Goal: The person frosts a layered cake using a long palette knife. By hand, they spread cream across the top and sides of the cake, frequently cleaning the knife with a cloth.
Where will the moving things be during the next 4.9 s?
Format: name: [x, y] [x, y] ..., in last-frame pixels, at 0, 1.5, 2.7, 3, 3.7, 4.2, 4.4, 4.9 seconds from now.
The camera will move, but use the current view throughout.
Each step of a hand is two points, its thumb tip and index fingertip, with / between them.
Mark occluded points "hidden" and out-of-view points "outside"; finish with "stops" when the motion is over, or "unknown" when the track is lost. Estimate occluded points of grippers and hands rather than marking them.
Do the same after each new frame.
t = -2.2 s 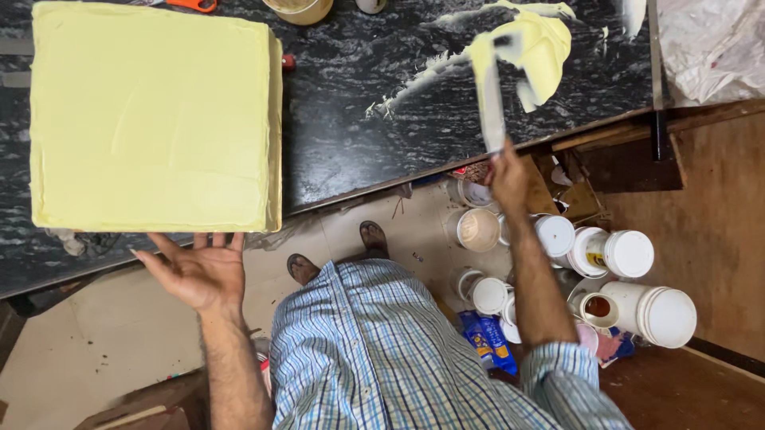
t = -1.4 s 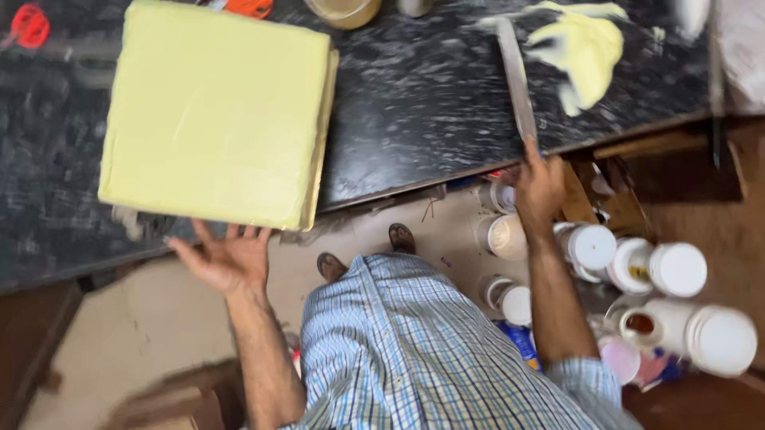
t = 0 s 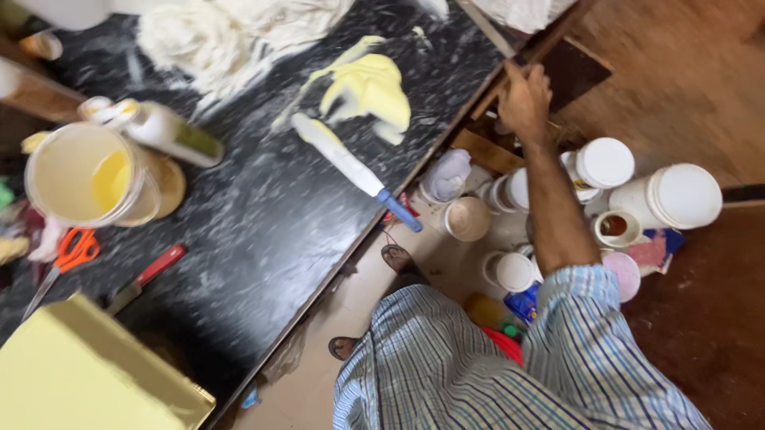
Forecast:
square yellow frosted cake on board: [90, 380] [116, 329] [34, 423] stops
long black-handled knife: [495, 36] [324, 241] [334, 402] [350, 416] [359, 386] [372, 318] [324, 332] outside
crumpled grey cloth: hidden hidden [284, 322] [297, 320] [338, 330] [299, 302] [394, 313] outside
left hand: outside/[172, 396] [97, 394]/[61, 411] [278, 311]/[274, 301] [287, 308]/[280, 298] [340, 329]/[333, 314] [319, 313]/[320, 300] [384, 321]/[373, 308] outside
right hand: [501, 94]/[504, 65] [390, 264]/[383, 240] [368, 404]/[381, 390] [397, 424]/[410, 410] [388, 393]/[399, 375] [440, 359]/[456, 351] [400, 353]/[402, 333] [369, 425]/[361, 404]

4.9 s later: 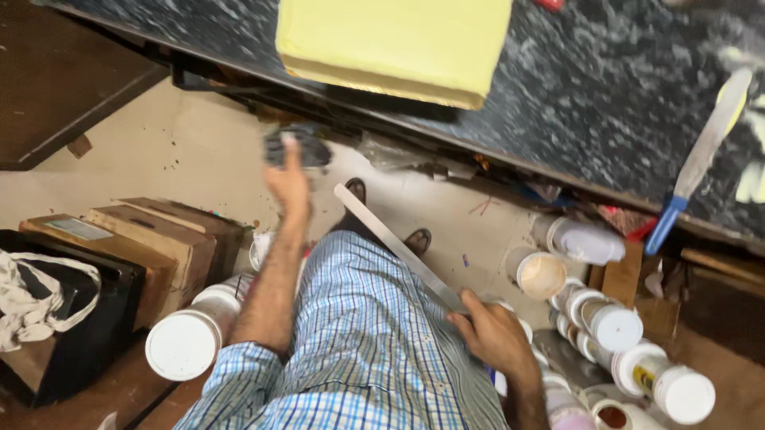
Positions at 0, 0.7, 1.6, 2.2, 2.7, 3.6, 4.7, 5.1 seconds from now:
square yellow frosted cake on board: [392, 42] [392, 42] [392, 42] [392, 42] [392, 42] [384, 24] [402, 57] [392, 54]
long black-handled knife: [400, 248] [281, 126] [596, 72] [279, 145] [562, 83] [556, 67] [573, 72] [560, 87]
crumpled grey cloth: [298, 149] outside stops
left hand: [292, 141]/[289, 137] [311, 149]/[305, 133] [154, 106]/[183, 104] [295, 139]/[288, 127] [290, 144]/[313, 145] [332, 113]/[337, 70] [348, 124]/[363, 103] [326, 110]/[349, 83]
right hand: [451, 318]/[462, 303] [348, 206]/[360, 183] [525, 201]/[535, 188] [388, 211]/[403, 205] [529, 199]/[525, 185] [552, 152]/[567, 117] [551, 156]/[562, 113] [559, 163]/[572, 128]

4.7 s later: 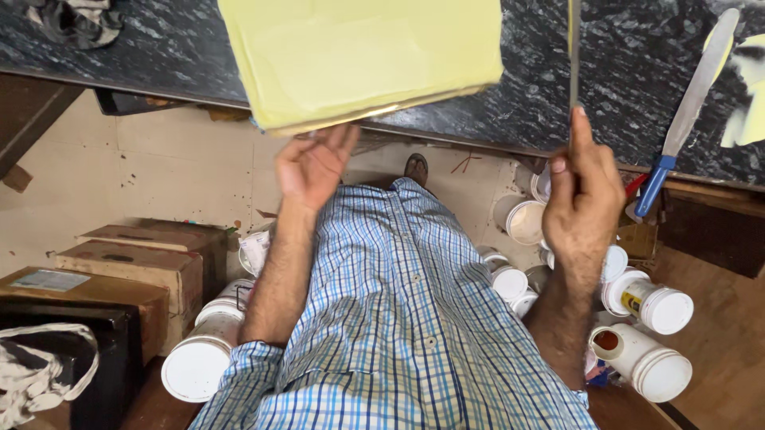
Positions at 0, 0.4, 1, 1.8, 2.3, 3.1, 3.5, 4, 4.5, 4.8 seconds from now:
square yellow frosted cake on board: [362, 50] [352, 53] [349, 58] [356, 52] [359, 63] [364, 52] [359, 66] [349, 59] [352, 40] [341, 31]
long black-handled knife: [575, 66] [555, 72] [384, 80] [552, 58] [420, 72] [557, 54] [489, 66] [555, 98] [599, 118] [565, 125]
left hand: [312, 135]/[323, 103] [283, 128]/[301, 86] [305, 125]/[317, 84] [260, 130]/[283, 85] [277, 130]/[294, 85] [258, 129]/[278, 81] [280, 131]/[296, 88] [288, 138]/[306, 93] [245, 120]/[271, 78] [234, 125]/[282, 93]
right hand: [552, 163]/[565, 118] [558, 159]/[571, 122] [449, 172]/[444, 133] [560, 145]/[570, 105] [472, 157]/[463, 120] [567, 145]/[575, 107] [516, 153]/[515, 115] [440, 195]/[423, 157] [554, 191]/[584, 156] [533, 194]/[554, 155]

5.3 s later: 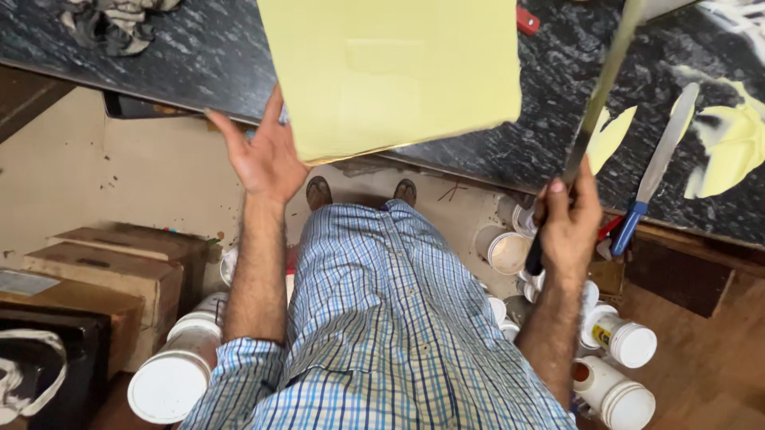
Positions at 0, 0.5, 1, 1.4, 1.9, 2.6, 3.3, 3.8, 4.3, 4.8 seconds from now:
square yellow frosted cake on board: [390, 62] [373, 58] [379, 64] [390, 67] [388, 60] [382, 75] [392, 77] [389, 81] [377, 90] [384, 88]
long black-handled knife: [595, 107] [523, 46] [493, 46] [417, 65] [367, 93] [530, 74] [355, 111] [546, 88] [507, 87] [354, 114]
left hand: [205, 120]/[286, 81] [212, 106]/[264, 64] [220, 102]/[269, 63] [231, 102]/[273, 63] [227, 101]/[272, 62] [223, 100]/[270, 59] [264, 116]/[302, 88] [217, 129]/[293, 93] [221, 123]/[301, 92] [246, 130]/[314, 96]
right hand: [555, 181]/[581, 143] [533, 121]/[541, 83] [515, 125]/[514, 86] [455, 141]/[448, 106] [433, 177]/[422, 138] [539, 143]/[544, 109] [426, 191]/[415, 158] [546, 155]/[558, 121] [519, 152]/[522, 120] [420, 199]/[409, 164]

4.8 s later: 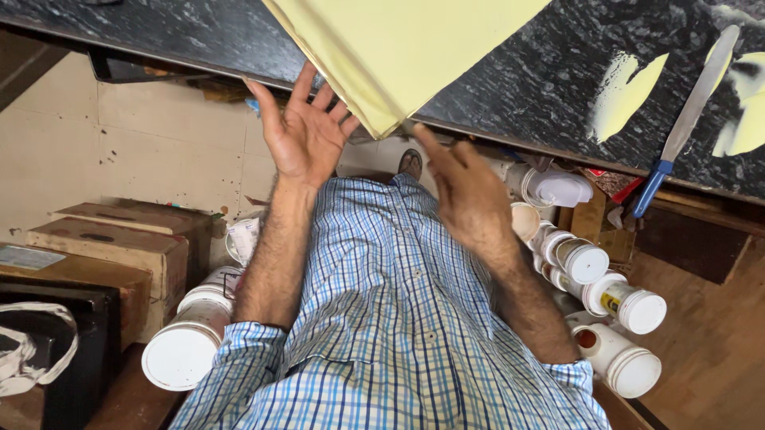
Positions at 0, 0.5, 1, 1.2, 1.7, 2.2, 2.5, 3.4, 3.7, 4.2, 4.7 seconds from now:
square yellow frosted cake on board: [397, 45] [350, 35] [370, 44] [369, 42] [382, 54] [394, 55] [377, 59] [379, 64] [387, 62] [363, 59] [398, 39]
long black-handled knife: [365, 74] [617, 98] [614, 77] [587, 50] [521, 49] [368, 92] [522, 69] [476, 71] [357, 98] [604, 83] [510, 222]
left hand: [248, 93]/[320, 56] [284, 102]/[354, 92] [212, 85]/[295, 49] [214, 83]/[297, 54] [213, 84]/[305, 51] [227, 90]/[310, 52] [264, 108]/[339, 89] [210, 97]/[309, 62] [218, 102]/[310, 64] [242, 102]/[321, 77] [290, 105]/[367, 93]
right hand: [436, 169]/[424, 130] [580, 163]/[610, 125] [576, 142]/[602, 113] [578, 118]/[596, 82] [532, 122]/[535, 82] [434, 171]/[421, 135] [512, 150]/[518, 107] [497, 141]/[497, 106] [424, 179]/[411, 142] [555, 149]/[578, 114] [520, 177]/[550, 145]

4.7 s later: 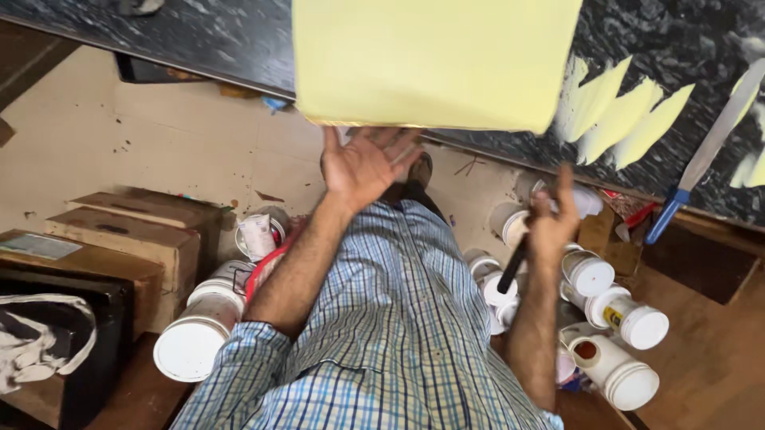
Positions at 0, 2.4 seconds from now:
square yellow frosted cake on board: [430, 57] [448, 44]
long black-handled knife: [526, 239] [540, 201]
left hand: [322, 114]/[395, 107] [257, 90]/[300, 51]
right hand: [539, 195]/[570, 166] [534, 172]/[556, 137]

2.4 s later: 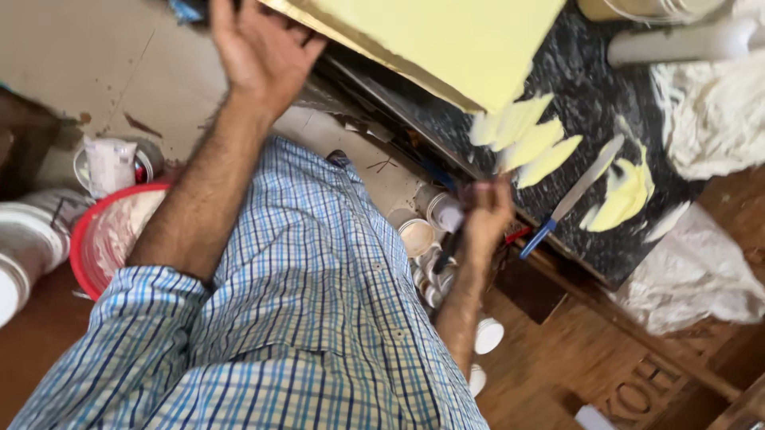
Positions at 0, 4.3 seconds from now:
long black-handled knife: [472, 215] [462, 59]
right hand: [474, 188]/[501, 162] [497, 152]/[491, 126]

